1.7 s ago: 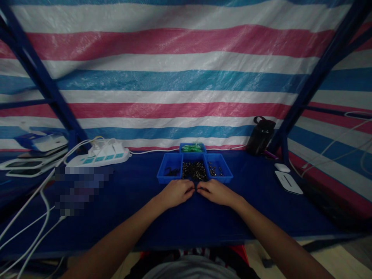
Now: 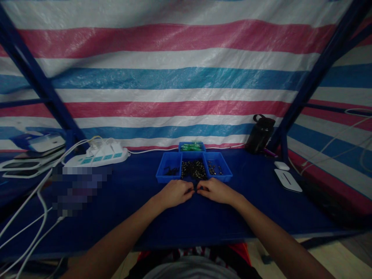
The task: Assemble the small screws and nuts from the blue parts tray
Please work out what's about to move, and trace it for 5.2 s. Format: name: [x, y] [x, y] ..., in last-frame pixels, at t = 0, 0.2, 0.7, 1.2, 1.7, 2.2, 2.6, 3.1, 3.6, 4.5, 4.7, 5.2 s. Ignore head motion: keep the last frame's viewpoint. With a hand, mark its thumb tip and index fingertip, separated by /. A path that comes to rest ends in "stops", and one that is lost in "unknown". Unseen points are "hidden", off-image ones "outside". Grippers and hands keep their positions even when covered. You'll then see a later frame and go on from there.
right hand: [199, 193]/[198, 192] [198, 193]/[197, 191] [198, 193]/[195, 183] [199, 193]/[195, 185] [199, 194]/[195, 186] [200, 192]/[198, 191] [200, 192]/[198, 193] stops

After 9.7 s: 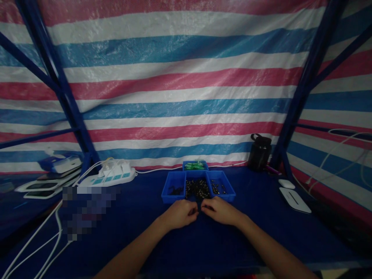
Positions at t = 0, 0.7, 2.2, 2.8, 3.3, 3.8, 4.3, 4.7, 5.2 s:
right hand: [202, 209]/[202, 213] [202, 215]/[203, 217] [202, 214]/[201, 217] [201, 214]/[203, 215] [201, 217]/[200, 213] [201, 212]/[201, 212] stops

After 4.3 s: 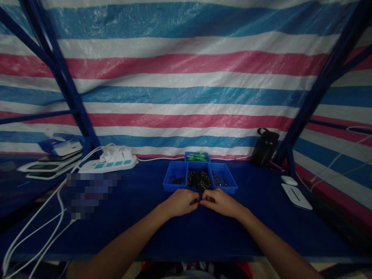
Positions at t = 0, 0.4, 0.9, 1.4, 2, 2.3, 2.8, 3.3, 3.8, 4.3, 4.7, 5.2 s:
left hand: [197, 204]/[196, 206] [197, 204]/[196, 206] [197, 204]/[196, 206] [198, 202]/[197, 202] [201, 205]/[204, 203] [200, 202]/[202, 203] [199, 203]/[198, 203] [198, 200]/[200, 202] [199, 201]/[200, 203] [198, 199]/[199, 202] [200, 198]/[203, 199] [198, 198]/[198, 200]

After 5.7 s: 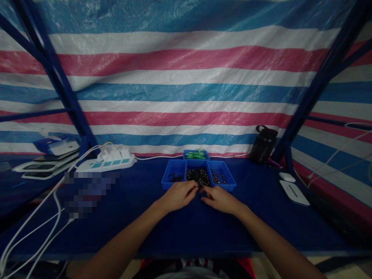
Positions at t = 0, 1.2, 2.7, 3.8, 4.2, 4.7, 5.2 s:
left hand: [196, 190]/[198, 191] [197, 200]/[195, 198] [199, 202]/[203, 199] [197, 201]/[195, 202] [199, 200]/[200, 199] [198, 201]/[201, 201] [196, 199]/[197, 199]
right hand: [203, 199]/[200, 194] [204, 197]/[199, 194] [203, 198]/[204, 202] [203, 197]/[202, 198] [203, 200]/[203, 202] stops

